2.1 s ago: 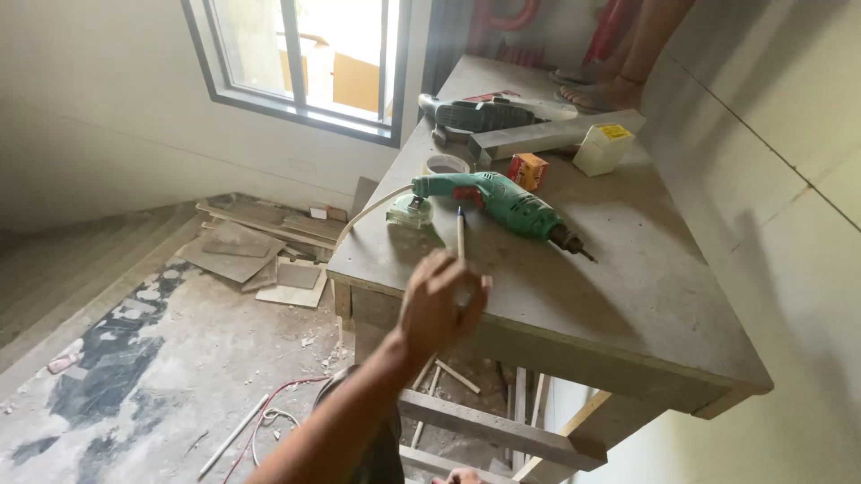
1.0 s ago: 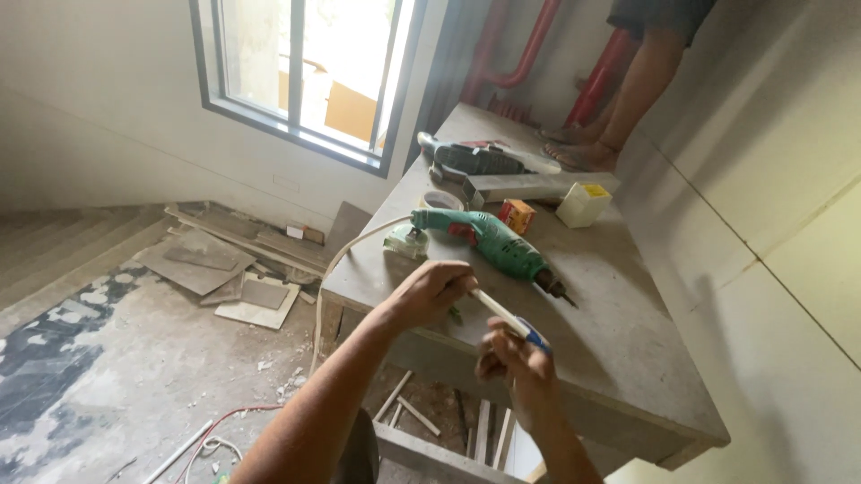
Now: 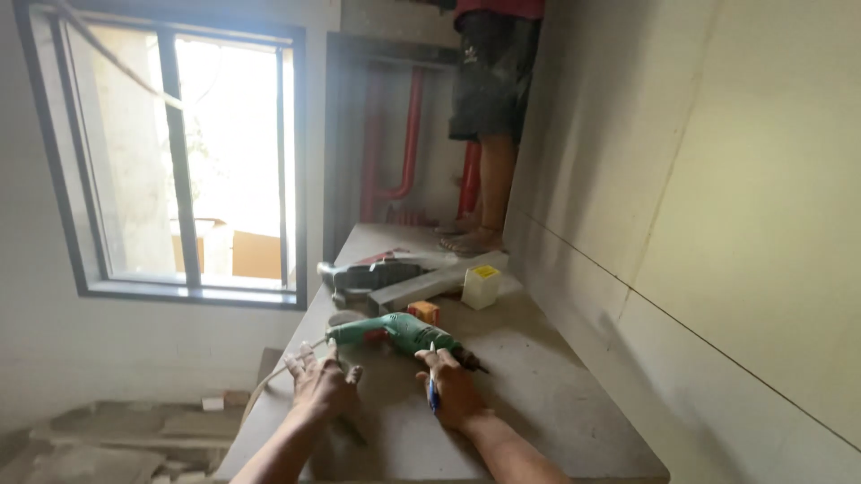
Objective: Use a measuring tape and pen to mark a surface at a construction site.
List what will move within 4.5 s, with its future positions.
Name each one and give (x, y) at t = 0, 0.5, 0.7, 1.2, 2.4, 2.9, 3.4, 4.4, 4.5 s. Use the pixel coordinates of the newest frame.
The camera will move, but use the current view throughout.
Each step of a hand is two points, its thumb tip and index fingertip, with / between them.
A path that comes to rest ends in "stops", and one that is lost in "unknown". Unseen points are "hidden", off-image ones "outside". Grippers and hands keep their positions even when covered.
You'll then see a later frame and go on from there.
white pen with blue cap: (433, 378) (473, 371) (488, 367) (480, 354) (480, 361) (488, 365) (469, 371) (431, 398) (430, 397)
pale green measuring tape: (331, 373) (331, 373) (331, 373) (331, 373) (351, 374) (356, 361) (351, 373) (381, 371) (384, 367)
left hand: (360, 368)/(328, 341) (324, 343)/(310, 365) (333, 340)/(330, 348) (342, 331)/(331, 350) (373, 388)/(368, 356) (385, 362)/(379, 331) (371, 380)/(364, 352) (409, 390)/(390, 353) (411, 387)/(392, 351)
right hand: (421, 376)/(417, 355) (454, 346)/(451, 350) (464, 336)/(451, 343) (478, 331)/(455, 338) (466, 339)/(452, 359) (470, 345)/(457, 365) (454, 351)/(440, 368) (401, 411)/(413, 364) (399, 410)/(410, 367)

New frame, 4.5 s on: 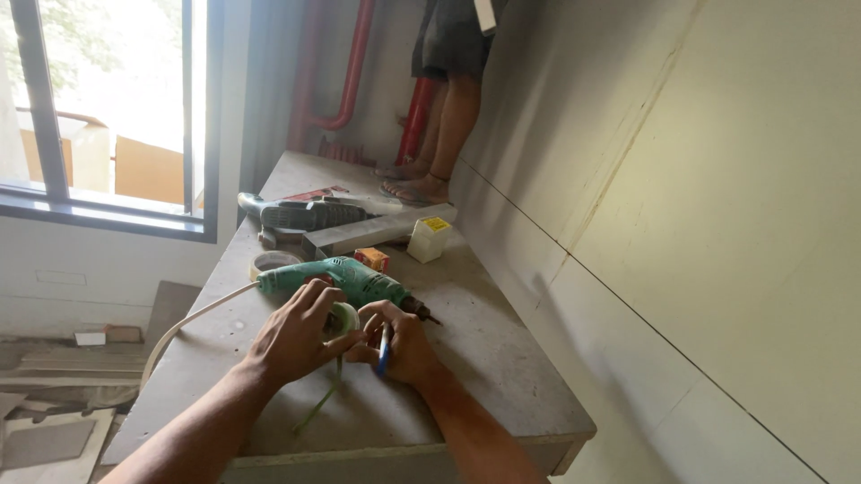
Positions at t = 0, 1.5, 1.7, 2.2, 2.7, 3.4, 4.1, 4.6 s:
white pen with blue cap: (383, 348) (373, 360) (376, 357) (395, 353) (410, 347) (392, 348) (393, 340) (384, 349)
pale green measuring tape: (340, 320) (331, 320) (332, 323) (345, 321) (361, 319) (354, 320) (351, 326) (354, 315)
left hand: (362, 337)/(341, 296) (352, 331)/(333, 291) (346, 329)/(334, 297) (345, 330)/(337, 295) (358, 341)/(358, 295) (336, 342)/(361, 286) (337, 346)/(369, 300) (325, 336)/(363, 289)
right hand: (346, 360)/(359, 313) (351, 343)/(356, 313) (353, 342)/(354, 315) (375, 333)/(374, 315) (387, 330)/(390, 312) (373, 334)/(372, 317) (370, 335)/(364, 325) (383, 331)/(372, 309)

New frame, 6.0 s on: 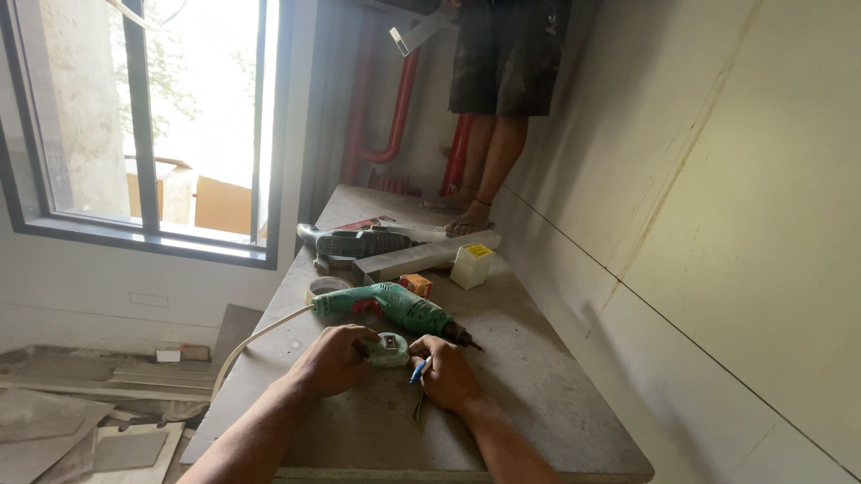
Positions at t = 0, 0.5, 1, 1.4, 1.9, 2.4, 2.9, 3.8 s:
white pen with blue cap: (421, 370) (422, 366) (431, 346) (434, 342) stops
pale green measuring tape: (387, 351) (390, 340) (399, 331) (404, 328) (400, 328) stops
left hand: (365, 364)/(378, 337) (366, 347)/(361, 340) (366, 335)/(368, 323) (352, 325)/(359, 314) (354, 331)/(362, 322) (358, 340)/(372, 328) (367, 337)/(371, 328) (370, 336)/(369, 326)
right hand: (413, 357)/(413, 350) (417, 358)/(418, 349) (431, 341)/(430, 335) stops

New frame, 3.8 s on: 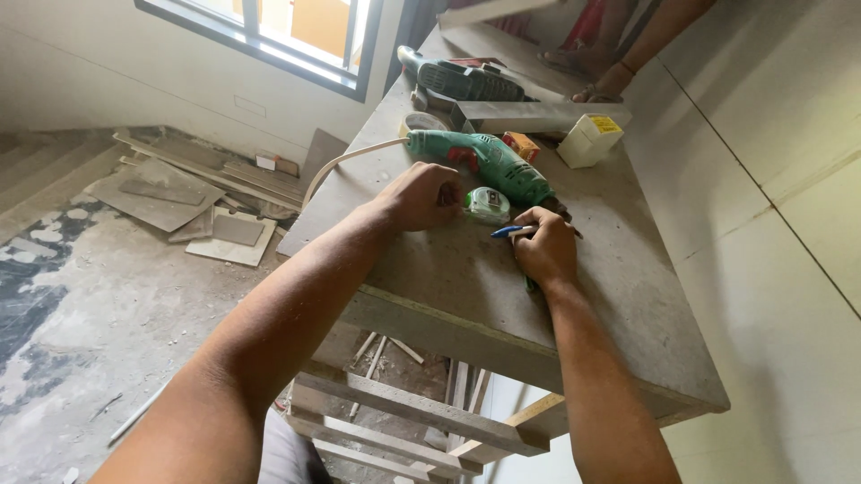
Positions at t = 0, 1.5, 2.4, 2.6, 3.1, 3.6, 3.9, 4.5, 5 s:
white pen with blue cap: (518, 230) (508, 239) (508, 237) (508, 238) (510, 238) (507, 240) (501, 243) stops
left hand: (457, 210)/(458, 199) (450, 202)/(457, 193) (448, 207)/(449, 203) (446, 211)/(449, 204) (428, 174)/(435, 169) (454, 215)/(454, 200) stops
right hand: (519, 231)/(518, 224) (499, 232)/(502, 228) (497, 231)/(503, 231) (501, 235)/(504, 231) (498, 232)/(505, 232) (498, 235)/(504, 232) (493, 237)/(498, 233) (499, 244)/(497, 237) (497, 246)/(499, 238)

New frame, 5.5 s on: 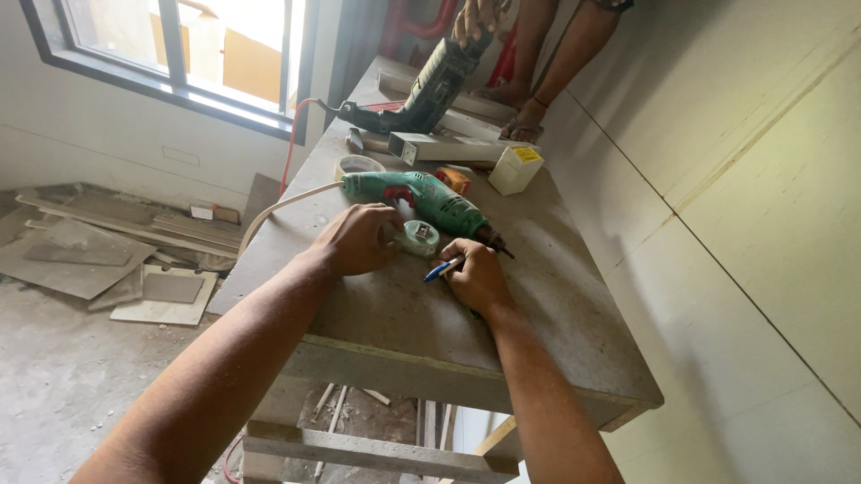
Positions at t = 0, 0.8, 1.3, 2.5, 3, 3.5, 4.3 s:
white pen with blue cap: (445, 268) (443, 269) (443, 269) (446, 267) (450, 270) (446, 267) (461, 281)
pale green measuring tape: (417, 238) (417, 239) (415, 240) (418, 238) (420, 241) (420, 240) (436, 253)
green drill with white cord: (436, 200) (436, 200) (436, 200) (436, 200) (436, 200) (439, 203) (450, 214)
left hand: (394, 247)/(399, 229) (392, 251)/(398, 231) (389, 250)/(404, 229) (395, 249)/(397, 230) (396, 248)/(398, 231) (384, 210)/(368, 180) (391, 186)/(397, 181)
right hand: (444, 268)/(444, 260) (443, 268)/(443, 259) (439, 267)/(441, 262) (443, 268)/(445, 261) (446, 270)/(447, 261) (439, 264)/(448, 259) (442, 258)/(463, 271)

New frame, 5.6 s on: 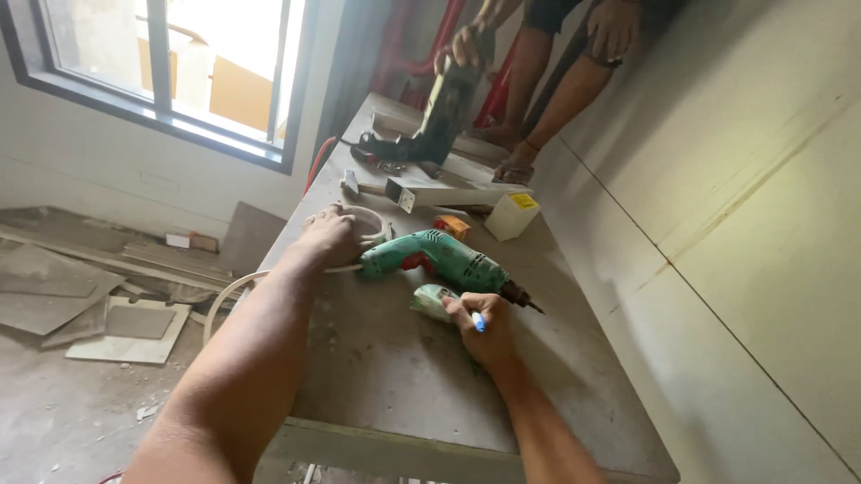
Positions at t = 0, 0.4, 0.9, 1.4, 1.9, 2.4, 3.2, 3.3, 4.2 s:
white pen with blue cap: (478, 320) (472, 317) (475, 318) (471, 320) (464, 322) (459, 319) (465, 324) stops
small orange and red box: (451, 227) (451, 227) (451, 227) (451, 227) (451, 227) (451, 227) (452, 201) (449, 192) (445, 205)
left hand: (370, 245)/(355, 223) (367, 243)/(358, 220) (368, 243)/(356, 218) (365, 244)/(356, 216) (442, 229)/(445, 238) (442, 275)/(441, 233) (445, 193)/(448, 196) (435, 183)/(442, 191) (447, 222)/(436, 193)
right hand: (445, 299)/(466, 323) (439, 300)/(452, 323) (441, 300)/(456, 326) (439, 301)/(456, 325) (431, 306)/(451, 327) (427, 305)/(445, 324) (433, 308)/(460, 331) (435, 308)/(461, 329) (433, 308)/(453, 332)

